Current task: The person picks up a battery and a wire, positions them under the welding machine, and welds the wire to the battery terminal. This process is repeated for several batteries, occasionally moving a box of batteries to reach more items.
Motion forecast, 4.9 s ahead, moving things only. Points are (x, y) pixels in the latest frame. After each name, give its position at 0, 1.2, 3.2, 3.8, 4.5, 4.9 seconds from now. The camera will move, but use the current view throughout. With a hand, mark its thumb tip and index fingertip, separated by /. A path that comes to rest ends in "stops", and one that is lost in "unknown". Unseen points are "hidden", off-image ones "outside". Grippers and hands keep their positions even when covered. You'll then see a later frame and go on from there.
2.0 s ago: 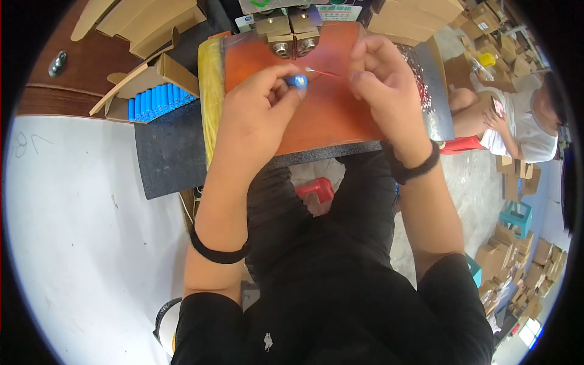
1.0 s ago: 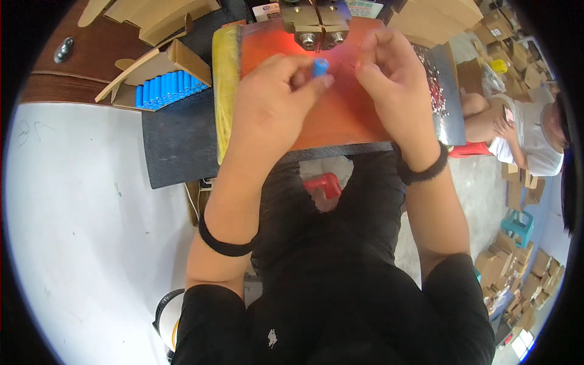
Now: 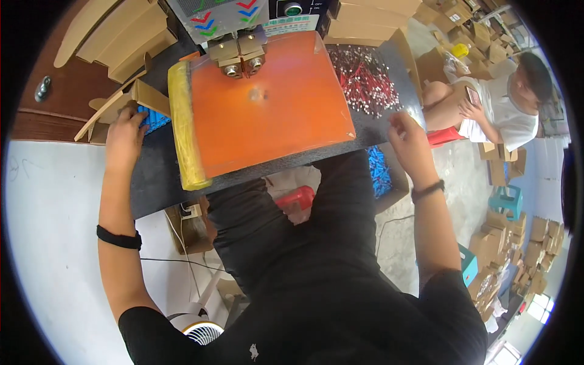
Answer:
blue cylindrical battery: hidden (253, 94) (254, 100) (254, 83) stops
red and black wire lead: hidden (384, 112) (289, 92) (282, 98) stops
left hand: (144, 125)/(144, 112) (254, 105)/(247, 90) (257, 111)/(255, 93) (257, 95)/(249, 86) stops
right hand: (391, 129)/(393, 122) (397, 114)/(399, 113) (300, 87)/(306, 69) (295, 84)/(296, 69) (291, 81)/(295, 68) (291, 77)/(293, 65)

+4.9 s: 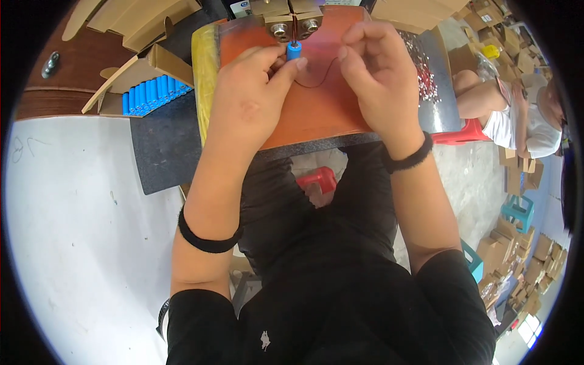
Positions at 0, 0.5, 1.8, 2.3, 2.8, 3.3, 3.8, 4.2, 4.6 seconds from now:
blue cylindrical battery: (293, 52) (436, 172) hidden hidden hidden hidden hidden hidden hidden
red and black wire lead: (328, 71) (449, 169) hidden hidden hidden hidden hidden hidden hidden
blue cylindrical battery: hidden hidden (240, 90) (284, 63) (293, 62) (288, 66) (292, 57) (296, 57) (295, 53)
red and black wire lead: hidden hidden hidden (365, 88) (354, 85) (363, 86) (359, 81) (356, 71) (351, 69)
left hand: (300, 65)/(287, 55) (166, 96)/(162, 82) (247, 94)/(250, 79) (293, 76)/(283, 59) (298, 73)/(289, 61) (297, 76)/(290, 58) (304, 68)/(293, 60) (308, 66)/(292, 66) (305, 64)/(287, 60)
right hand: (341, 52)/(345, 39) (462, 168)/(461, 162) (465, 108)/(464, 105) (407, 114)/(410, 109) (405, 109)/(406, 102) (413, 120)/(417, 109) (409, 112)/(416, 102) (407, 101)/(412, 91) (399, 95)/(404, 83)

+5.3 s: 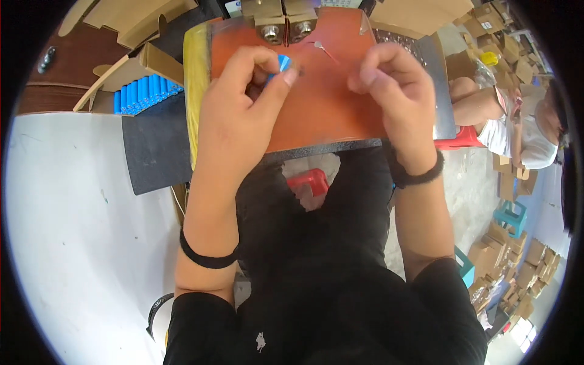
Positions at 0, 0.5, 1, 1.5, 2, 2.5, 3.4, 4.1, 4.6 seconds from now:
blue cylindrical battery: (280, 66) (288, 60) (287, 56) (287, 55) (294, 64) (308, 147) hidden hidden hidden
red and black wire lead: (331, 57) (327, 65) (321, 59) (319, 60) (322, 70) (349, 159) hidden hidden hidden
blue cylindrical battery: hidden hidden hidden hidden hidden hidden hidden (288, 88) (268, 91)
left hand: (290, 79)/(281, 68) (297, 77)/(288, 64) (293, 70)/(284, 58) (292, 68)/(281, 58) (294, 80)/(283, 66) (301, 162)/(302, 137) (151, 92)/(145, 83) (297, 100)/(289, 79) (269, 99)/(265, 72)
right hand: (368, 72)/(367, 68) (349, 64)/(345, 63) (347, 46)/(335, 53) (344, 47)/(334, 55) (343, 64)/(334, 69) (383, 160)/(382, 152) (424, 179)/(427, 172) (444, 107)/(447, 105) (451, 82)/(447, 80)

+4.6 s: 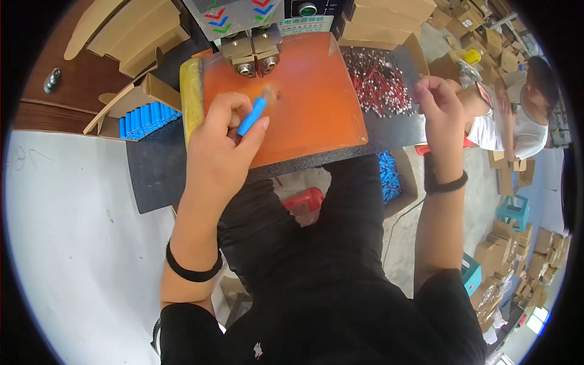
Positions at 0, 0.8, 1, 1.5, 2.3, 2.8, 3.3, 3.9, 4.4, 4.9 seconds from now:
blue cylindrical battery: (252, 116) (266, 84) (267, 81) (267, 80) (267, 79) (266, 103) (271, 88) (268, 82) stops
red and black wire lead: (401, 91) (316, 98) (313, 96) (308, 104) (309, 100) (310, 79) (297, 81) (283, 78) (283, 75) (288, 73)
left hand: (253, 123)/(248, 100) (272, 96)/(263, 82) (274, 94)/(258, 79) (275, 93)/(262, 77) (277, 91)/(261, 77) (281, 111)/(276, 91) (276, 97)/(261, 98) (274, 94)/(261, 99) (275, 93)/(258, 96) (274, 96)/(259, 102)
right hand: (418, 85)/(416, 84) (363, 118)/(360, 118) (360, 111)/(356, 114) (351, 128)/(354, 122) (350, 124)/(354, 118) (337, 94)/(336, 68) (319, 90)/(319, 65) (312, 94)/(323, 72) (314, 89)/(324, 71) (313, 83)/(318, 62)

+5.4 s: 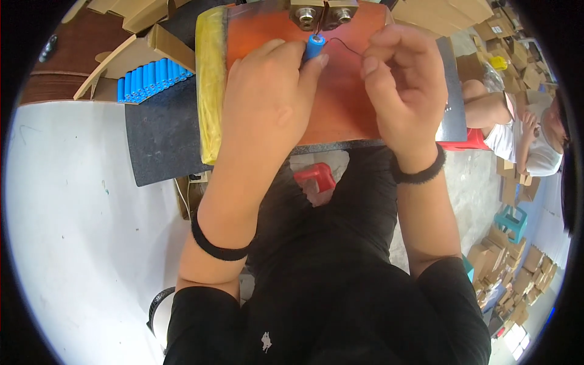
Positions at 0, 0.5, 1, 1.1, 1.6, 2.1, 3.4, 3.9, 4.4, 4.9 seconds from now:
blue cylindrical battery: (313, 47) (317, 44) (312, 49) (311, 49) (320, 45) (317, 47) (344, 209) (382, 229) hidden hidden
red and black wire lead: (347, 46) (348, 43) (348, 43) (347, 44) (345, 43) (353, 40) (393, 236) (428, 233) hidden hidden
left hand: (320, 63)/(299, 69) (326, 57)/(303, 55) (320, 64)/(298, 71) (317, 65)/(295, 73) (323, 66)/(302, 69) (323, 64)/(301, 70) (339, 200)/(341, 189) (342, 239)/(332, 200) (175, 77)/(168, 63) (178, 77)/(174, 64)
right hand: (371, 62)/(380, 34) (373, 59)/(380, 33) (375, 57)/(381, 30) (374, 58)/(380, 31) (375, 59)/(382, 31) (380, 57)/(384, 28) (428, 238)/(450, 208) (453, 241)/(473, 222) (427, 194)/(431, 178) (429, 175)/(434, 160)

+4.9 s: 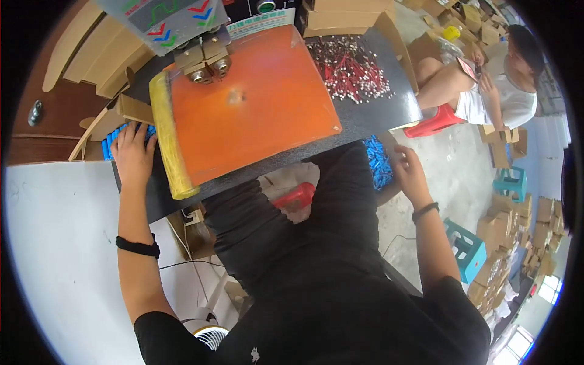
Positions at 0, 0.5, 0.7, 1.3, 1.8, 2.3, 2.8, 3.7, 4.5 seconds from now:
blue cylindrical battery: hidden (127, 153) (176, 147) (233, 97) (237, 96) (227, 90) (229, 87) (230, 85) (235, 98)
red and black wire lead: hidden hidden hidden (280, 90) (280, 109) (272, 106) (268, 108) (267, 105) (257, 106)
left hand: (149, 134)/(143, 123) (125, 157)/(121, 144) (177, 152)/(173, 135) (237, 108)/(228, 93) (241, 105)/(237, 95) (235, 96)/(221, 88) (237, 94)/(225, 84) (237, 94)/(225, 84) (238, 110)/(236, 96)
right hand: (396, 164)/(397, 148) (369, 103)/(371, 98) (390, 105)/(393, 104) (324, 118)/(326, 115) (326, 126)/(327, 121) (314, 128)/(315, 121) (309, 128)/(310, 123) (308, 129)/(310, 121) (273, 106)/(269, 103)

